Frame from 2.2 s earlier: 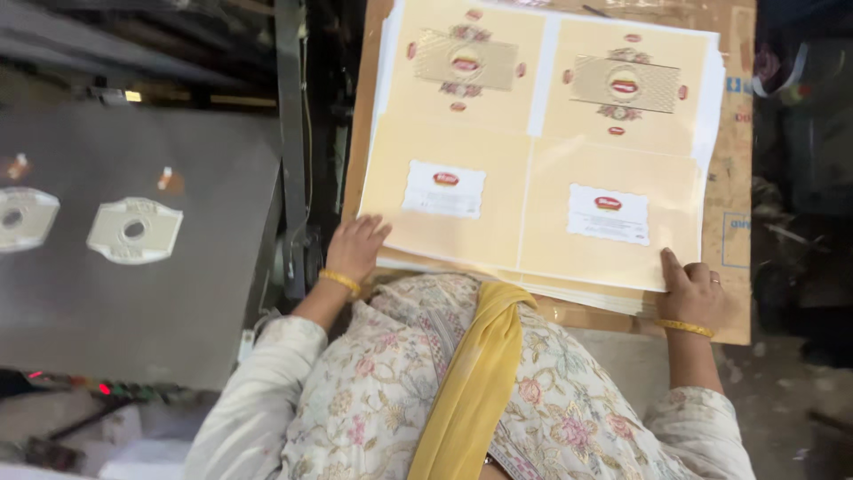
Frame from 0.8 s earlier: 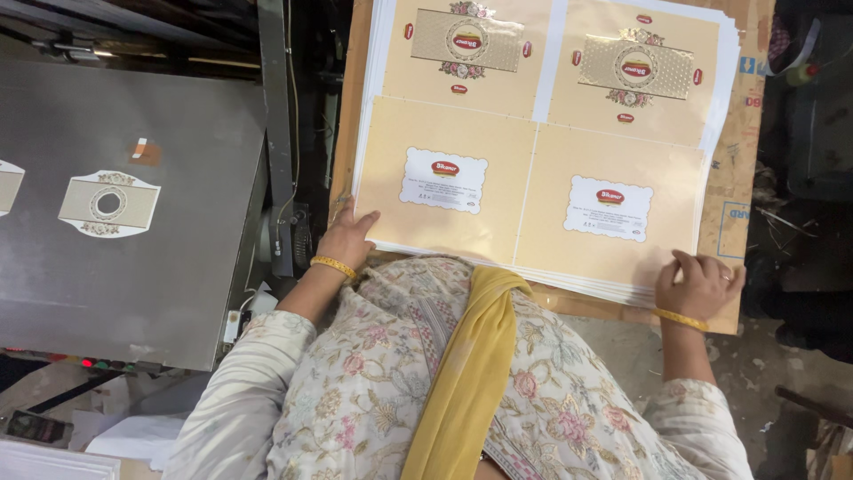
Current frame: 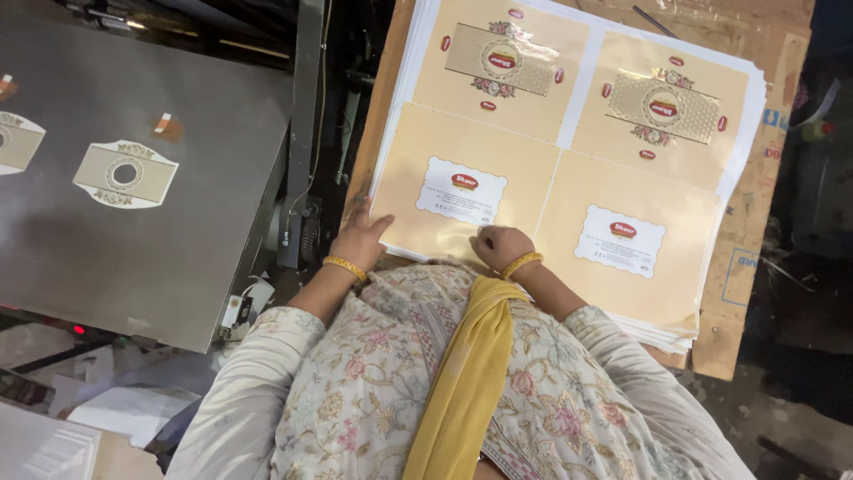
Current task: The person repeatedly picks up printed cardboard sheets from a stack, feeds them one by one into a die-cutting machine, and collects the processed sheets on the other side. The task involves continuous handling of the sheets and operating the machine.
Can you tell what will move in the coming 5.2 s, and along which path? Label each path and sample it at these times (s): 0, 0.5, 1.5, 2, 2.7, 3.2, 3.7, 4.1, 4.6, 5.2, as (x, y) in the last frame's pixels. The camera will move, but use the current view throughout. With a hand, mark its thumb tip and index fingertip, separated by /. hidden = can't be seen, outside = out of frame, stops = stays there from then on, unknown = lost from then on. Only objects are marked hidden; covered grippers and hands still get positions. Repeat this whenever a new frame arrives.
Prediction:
cream printed cardboard sheet: (560, 152) (561, 154) (574, 164) (576, 159) (585, 146) (592, 137) (609, 142) stops
cream printed cardboard sheet: hidden (87, 252) (87, 252) (87, 252) (87, 252) (87, 252) (87, 252) (69, 201) (44, 129) (10, 27)
right hand: (472, 241)/(482, 247) (478, 238)/(488, 251) (499, 222)/(504, 234) (501, 217)/(504, 227) (511, 210)/(513, 220) (527, 199)/(529, 210) (544, 203)/(547, 213) (436, 114)/(440, 112) outside (278, 23)/(265, 11)

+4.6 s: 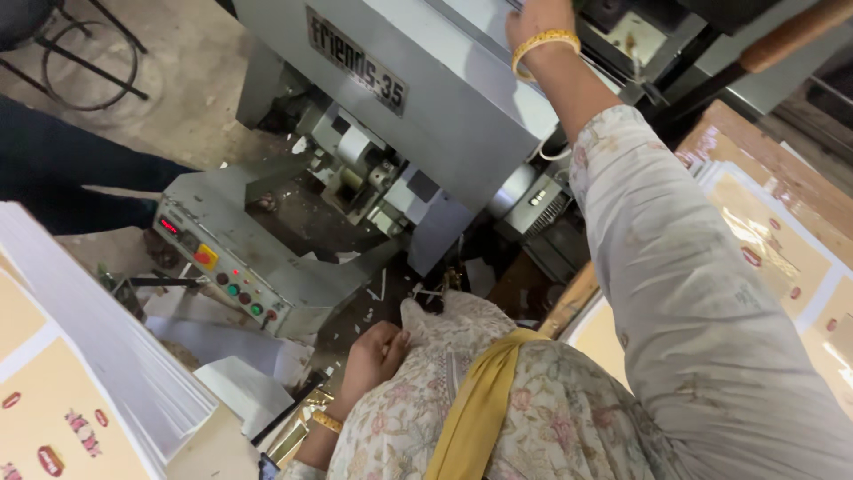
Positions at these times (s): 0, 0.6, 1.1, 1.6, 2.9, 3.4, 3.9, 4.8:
cream printed cardboard sheet: (357, 136) (383, 44) (769, 274) (693, 313) (744, 251) (744, 251) (744, 251) hidden
cream printed cardboard sheet: (47, 393) (47, 393) (47, 393) (47, 393) hidden (380, 6) (792, 308) (795, 360)
left hand: (405, 335)/(400, 340) (445, 303)/(438, 273) (582, 297)/(611, 267) (531, 328)/(552, 312) (401, 322)/(406, 313) (423, 269)/(425, 241) (580, 285)/(611, 257) (558, 343)/(582, 325)
right hand: (508, 7)/(529, 5) (532, 116)/(521, 99) outside outside unknown

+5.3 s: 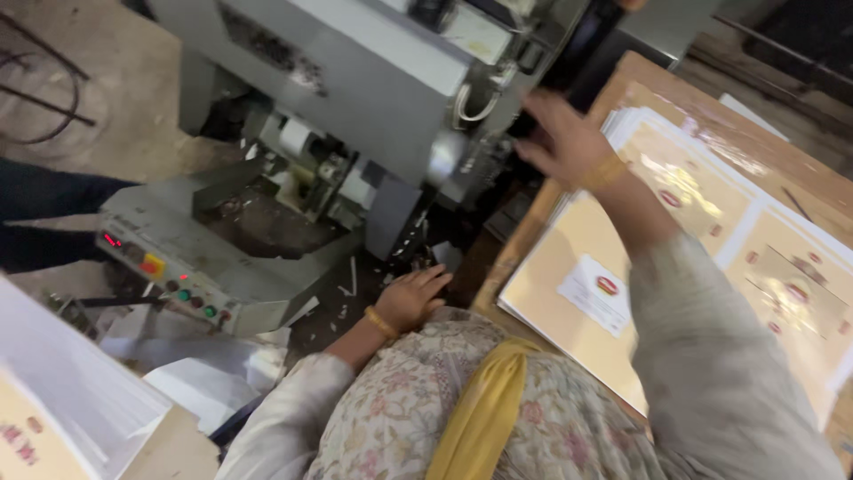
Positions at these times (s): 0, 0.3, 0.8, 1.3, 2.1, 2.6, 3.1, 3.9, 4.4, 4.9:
cream printed cardboard sheet: hidden hidden (334, 33) (624, 202) (722, 297) (747, 295) (747, 295) (747, 295) hidden hidden
cream printed cardboard sheet: hidden (6, 465) (6, 465) (6, 465) (6, 465) hidden hidden (842, 211) (798, 295) (725, 284)
left hand: (439, 305)/(447, 278) (347, 342)/(346, 329) (360, 289)/(358, 270) (515, 223)/(542, 192) (512, 304)/(529, 286) (451, 293)/(455, 274) (373, 361)/(373, 350) (527, 211)/(549, 176) (544, 328)/(573, 285) (508, 316)/(534, 280)

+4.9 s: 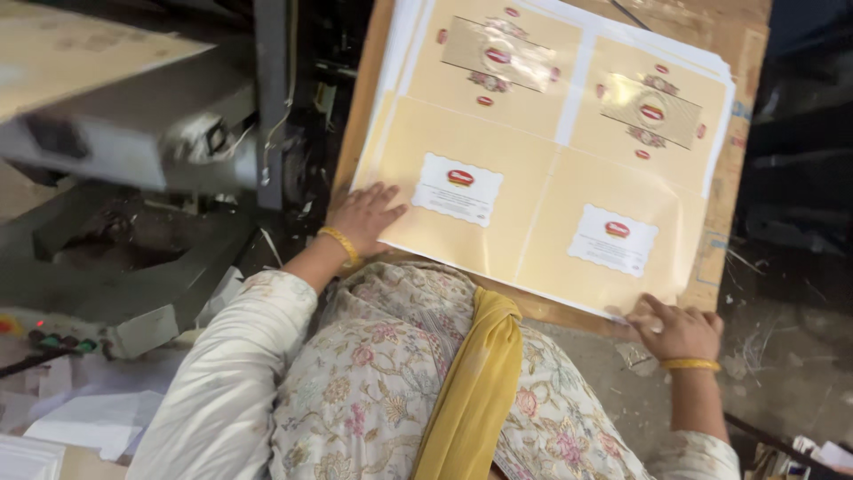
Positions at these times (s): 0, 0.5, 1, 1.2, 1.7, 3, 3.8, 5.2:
cream printed cardboard sheet: (553, 149) (394, 30) (394, 30) (394, 30) (394, 30) hidden hidden hidden
cream printed cardboard sheet: (80, 64) outside outside outside outside (547, 141) (495, 37) hidden
cream printed cardboard sheet: hidden hidden outside outside outside hidden outside (572, 145)
left hand: (391, 253)/(405, 208) (340, 238)/(343, 199) (225, 319)/(219, 306) (232, 317)/(226, 304) (135, 171)/(61, 138) (389, 227)/(396, 208) (274, 308)/(267, 295) (402, 196)/(413, 186)
right hand: (631, 323)/(650, 300) (338, 112)/(331, 90) outside outside outside (653, 260)/(665, 258) outside (689, 277)/(680, 259)

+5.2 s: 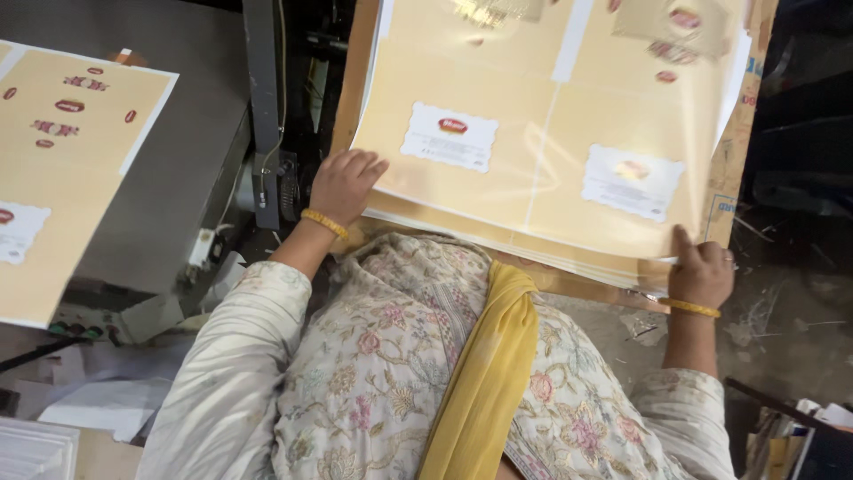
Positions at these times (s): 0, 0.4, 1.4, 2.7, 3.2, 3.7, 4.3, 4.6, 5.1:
cream printed cardboard sheet: (546, 107) (557, 97) outside hidden hidden hidden hidden hidden hidden
cream printed cardboard sheet: (60, 167) (67, 52) outside outside (613, 31) (626, 12) stops
left hand: (368, 174)/(380, 162) (386, 211)/(388, 179) (305, 293)/(299, 285) (434, 137)/(431, 138) (402, 173)/(409, 142) (342, 182)/(332, 146) (282, 282)/(274, 271) (248, 216)/(239, 199) outside
right hand: (685, 252)/(676, 232) (677, 257)/(678, 249) outside (795, 198)/(784, 169) (704, 229)/(708, 215) (433, 11)/outside outside outside outside

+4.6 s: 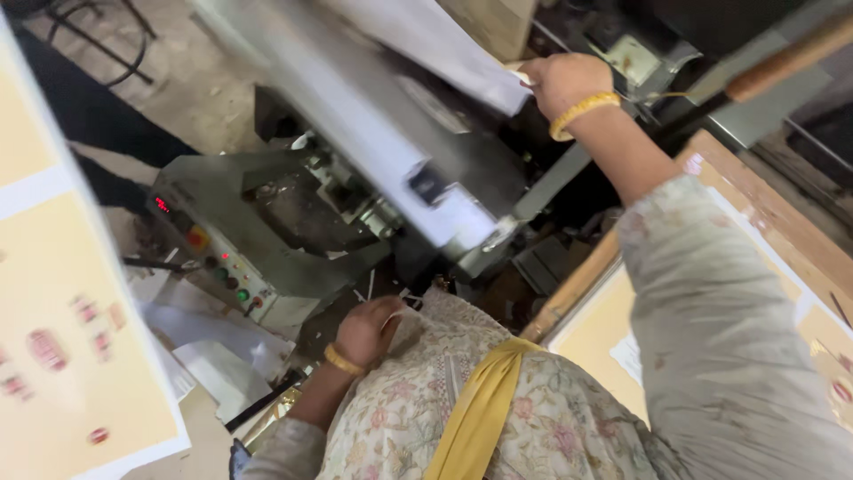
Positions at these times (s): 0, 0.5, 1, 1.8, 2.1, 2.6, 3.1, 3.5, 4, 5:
cream printed cardboard sheet: (433, 47) (726, 288) outside outside outside outside outside outside hidden hidden
cream printed cardboard sheet: (60, 293) (60, 293) (60, 293) hidden hidden outside (639, 142) outside (816, 367) outside
left hand: (399, 321)/(401, 306) (570, 255)/(587, 230) (564, 335)/(575, 333) (538, 346)/(552, 313) (426, 312)/(428, 294) (396, 345)/(397, 332) (595, 222)/(644, 183) (649, 297)/(663, 297) (570, 332)/(592, 318) (422, 356)/(417, 337)
right hand: (535, 82)/(527, 77) outside outside (698, 337)/(696, 309) (592, 104)/(608, 39) (527, 33)/(545, 16) outside outside outside (627, 27)/(637, 19)

